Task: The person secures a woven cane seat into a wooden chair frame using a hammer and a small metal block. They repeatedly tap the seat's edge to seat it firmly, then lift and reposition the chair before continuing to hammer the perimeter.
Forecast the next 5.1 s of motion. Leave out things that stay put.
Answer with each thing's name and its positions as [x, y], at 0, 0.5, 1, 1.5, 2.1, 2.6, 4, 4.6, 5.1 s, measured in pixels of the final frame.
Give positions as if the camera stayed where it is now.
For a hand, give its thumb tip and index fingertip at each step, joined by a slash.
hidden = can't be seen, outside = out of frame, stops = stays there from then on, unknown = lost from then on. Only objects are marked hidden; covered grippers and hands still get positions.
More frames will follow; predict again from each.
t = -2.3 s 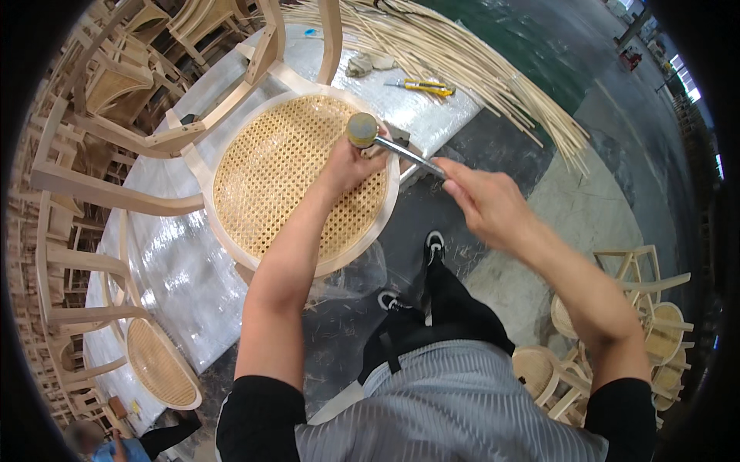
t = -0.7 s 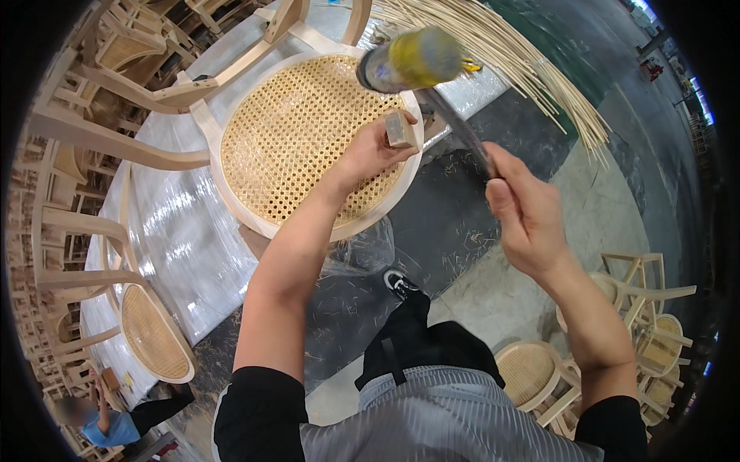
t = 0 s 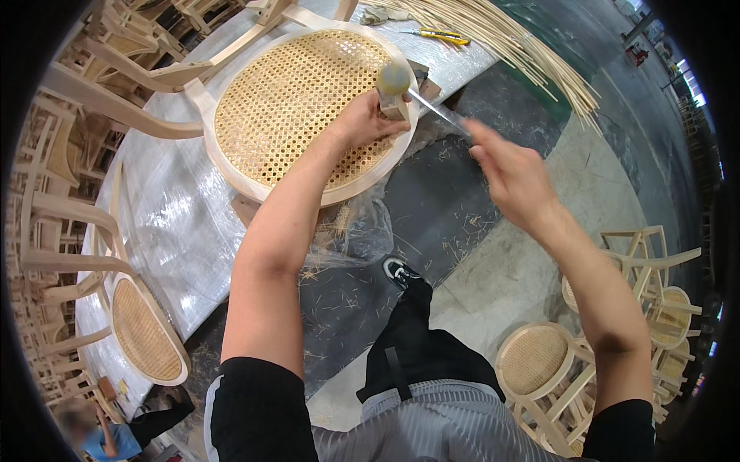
yellow-headed mallet with metal shaft: [431, 106] [441, 104] [417, 120] [411, 134] [405, 158] [246, 93] [289, 123] [299, 118] [318, 143]
wooden tapping block: [392, 107] [373, 114] [369, 131] [359, 138] [186, 199] [223, 178] [248, 196] [258, 191] [270, 209]
left hand: [409, 129]/[406, 102] [395, 141]/[396, 113] [384, 159]/[389, 132] [370, 170]/[377, 137] [213, 189]/[183, 179] [249, 182]/[222, 167] [270, 192]/[248, 186] [285, 191]/[257, 187] [291, 197]/[264, 192]
right hand: [478, 142]/[469, 113] [467, 161]/[456, 125] [460, 178]/[447, 144] [461, 195]/[450, 159] [444, 189]/[432, 184] [320, 109]/[301, 99] [350, 118]/[323, 109] [368, 119]/[340, 110] [380, 128]/[358, 123]

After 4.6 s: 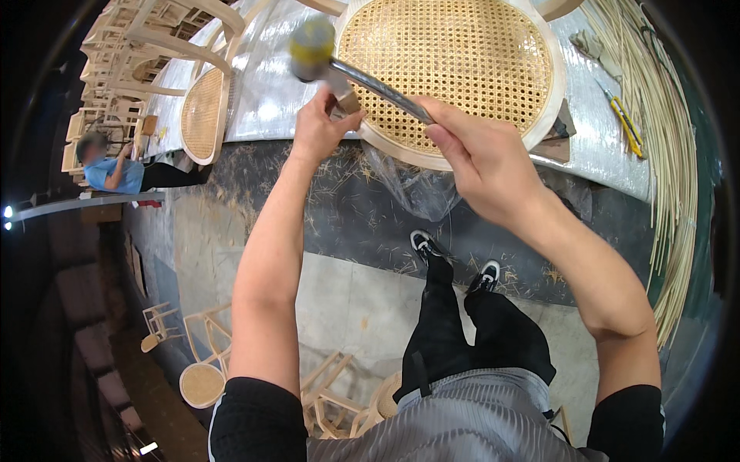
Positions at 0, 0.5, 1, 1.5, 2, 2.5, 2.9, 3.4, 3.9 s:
yellow-headed mallet with metal shaft: [364, 80] [370, 111] [397, 120] [418, 131] [422, 138] [413, 136] [417, 129] [441, 144] [470, 141]
wooden tapping block: [343, 96] [341, 115] [356, 120] [363, 123] [363, 130] [363, 140] [369, 141] [384, 149] [396, 150]
left hand: [362, 113]/[347, 92] [364, 122]/[350, 99] [373, 126]/[357, 103] [372, 131]/[362, 107] [386, 136]/[367, 118] [391, 141]/[374, 120] [395, 143]/[377, 127] [409, 147]/[387, 128] [427, 151]/[405, 131]
right hand: [429, 129]/[414, 100] [439, 146]/[428, 123] [452, 163]/[439, 133] [461, 175]/[446, 142] [472, 178]/[463, 144] [476, 184]/[463, 145] [479, 178]/[468, 144] [501, 189]/[491, 155] [517, 184]/[507, 152]

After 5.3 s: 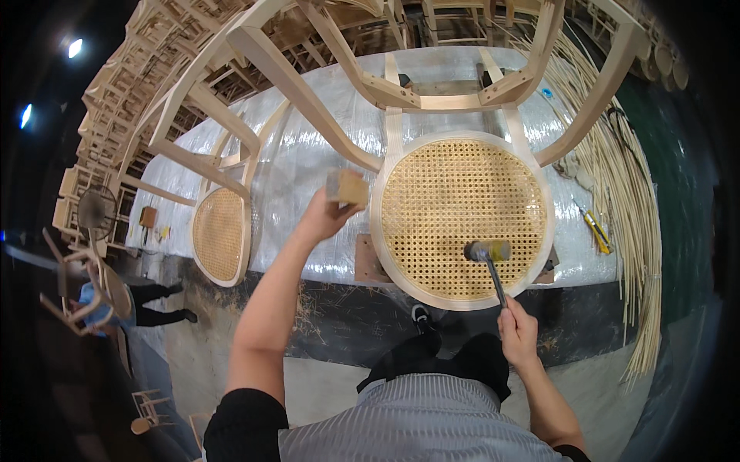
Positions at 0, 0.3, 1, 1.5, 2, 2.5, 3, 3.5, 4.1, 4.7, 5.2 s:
yellow-headed mallet with metal shaft: [495, 277] [474, 264] [436, 166] [464, 156] [436, 164] [432, 169] [429, 179] [418, 187] [405, 218] [396, 230] [441, 271]
wooden tapping block: [347, 188] [381, 164] [391, 164] [377, 149] [391, 161] [381, 165] [383, 175] [374, 186] [358, 207] [355, 212] [386, 222]
left hand: [366, 209]/[366, 183] [386, 185]/[393, 159] [390, 184]/[397, 160] [386, 170]/[394, 157] [392, 177]/[397, 168] [389, 180]/[393, 173] [388, 193]/[391, 183] [380, 206]/[385, 199] [382, 225]/[384, 214] [379, 234]/[380, 223] [400, 245]/[390, 224]
right hand: [506, 313]/[502, 297] [478, 295]/[477, 279] [454, 210]/[454, 188] [472, 205]/[474, 182] [449, 202]/[451, 177] [450, 209]/[453, 186] [448, 216]/[448, 191] [441, 236]/[442, 207] [440, 262]/[442, 233] [440, 273]/[441, 242] [467, 301]/[465, 277]

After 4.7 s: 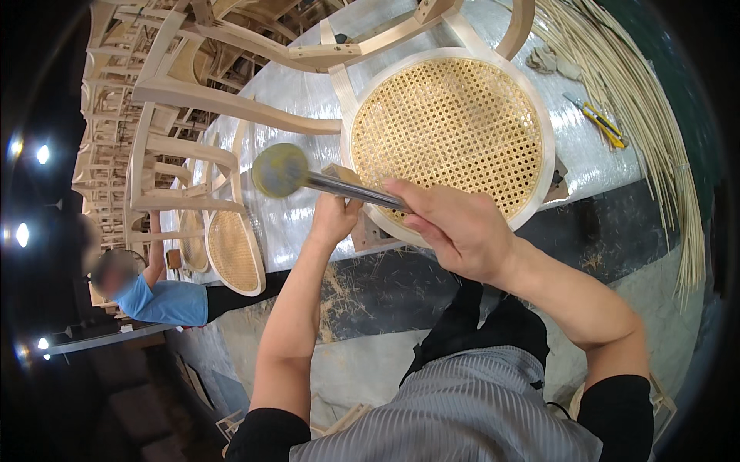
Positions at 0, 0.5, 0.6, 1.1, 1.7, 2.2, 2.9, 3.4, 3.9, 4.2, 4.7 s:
yellow-headed mallet with metal shaft: [345, 189] [426, 216] [459, 240] [608, 261] [611, 199] [591, 156] [627, 104] [631, 108] [621, 111] [586, 67] outside
wooden tapping block: [342, 179] [376, 178] [385, 192] [553, 235] [577, 123] [577, 123] [552, 112] [465, 72] [469, 48] [477, 45] [475, 49]
left hand: [364, 195]/[361, 184] [387, 199]/[370, 181] [399, 216]/[378, 194] [573, 256]/[553, 234] [544, 141]/[533, 116] [526, 90]/[511, 87] [579, 121]/[545, 91] [496, 64]/[453, 49] [492, 48]/[454, 31] [500, 47]/[464, 30] [497, 51]/[458, 37]
right hand: [413, 221]/[400, 186] [466, 243]/[455, 216] [494, 263]/[485, 237] [607, 296]/[604, 279] [608, 231]/[608, 217] [593, 188]/[592, 175] [639, 131]/[631, 119] [646, 140]/[637, 123] [639, 147]/[629, 127] [619, 104]/[605, 79] [531, 6]/outside

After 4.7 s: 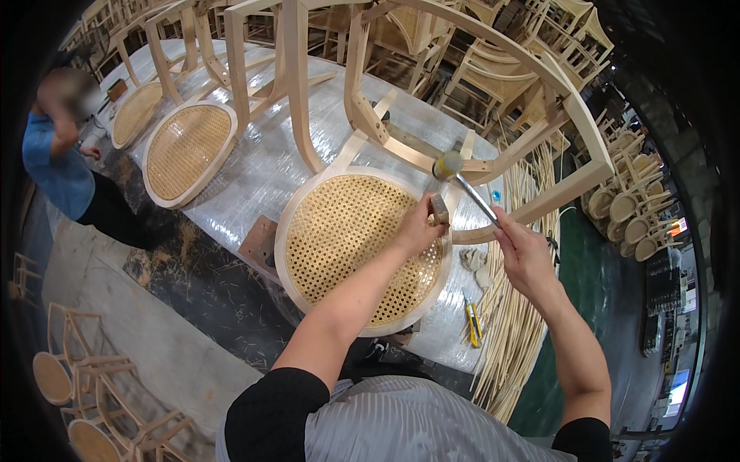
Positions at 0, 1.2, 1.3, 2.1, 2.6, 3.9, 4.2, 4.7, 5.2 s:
yellow-headed mallet with metal shaft: [473, 194] [498, 223] [494, 225] [502, 200] [481, 241] [497, 228] [497, 197] [480, 163] [463, 188]
wooden tapping block: [439, 211] [436, 222] [435, 221] [438, 232] [443, 237] [420, 190] [426, 195] [426, 195] [433, 198]
left hand: [450, 228]/[439, 197] [449, 238]/[441, 208] [449, 239]/[442, 209] [449, 247]/[444, 216] [450, 251]/[445, 222] [435, 201]/[423, 178] [441, 205]/[430, 182] stops
right hand: [497, 233]/[493, 205] [505, 269]/[508, 241] [502, 267]/[504, 240] [514, 251]/[517, 220] [491, 274]/[493, 244] [501, 273]/[502, 252] [504, 245]/[505, 221] [494, 212]/[496, 180] [485, 223]/[481, 196]

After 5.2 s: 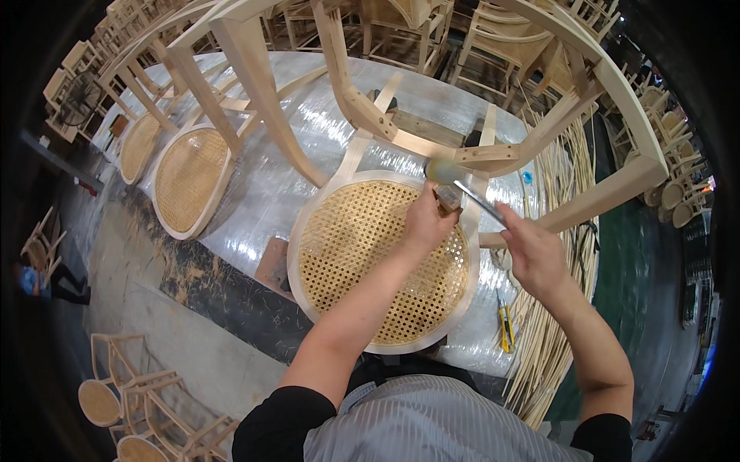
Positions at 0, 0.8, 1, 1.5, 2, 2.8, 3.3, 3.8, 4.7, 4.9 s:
yellow-headed mallet with metal shaft: [475, 198] [503, 301] [502, 336] [492, 327] stops
wooden tapping block: [447, 199] [418, 284] [470, 337] [473, 313] stops
crumpled off-white rag: [502, 260] [502, 260] [502, 260] [502, 260] [485, 266] [302, 241] [387, 170] [460, 262] [294, 272] [300, 277]
left hand: [459, 207]/[444, 181] [439, 287]/[426, 254] [483, 333]/[477, 293] [498, 342]/[498, 313] [316, 380]/[303, 364] [224, 337]/[220, 323] [234, 348]/[231, 334] [267, 378]/[263, 365] [268, 398]/[264, 384] [246, 374]/[243, 360]
right hand: [506, 233]/[498, 202] [500, 335]/[502, 320] [486, 352]/[487, 344] [511, 271]/[516, 261] [487, 269]/[492, 248] [304, 247]/[303, 235] [393, 184]/[385, 171] [471, 273]/[467, 261] [301, 278]/[299, 268] [307, 291]/[303, 280]

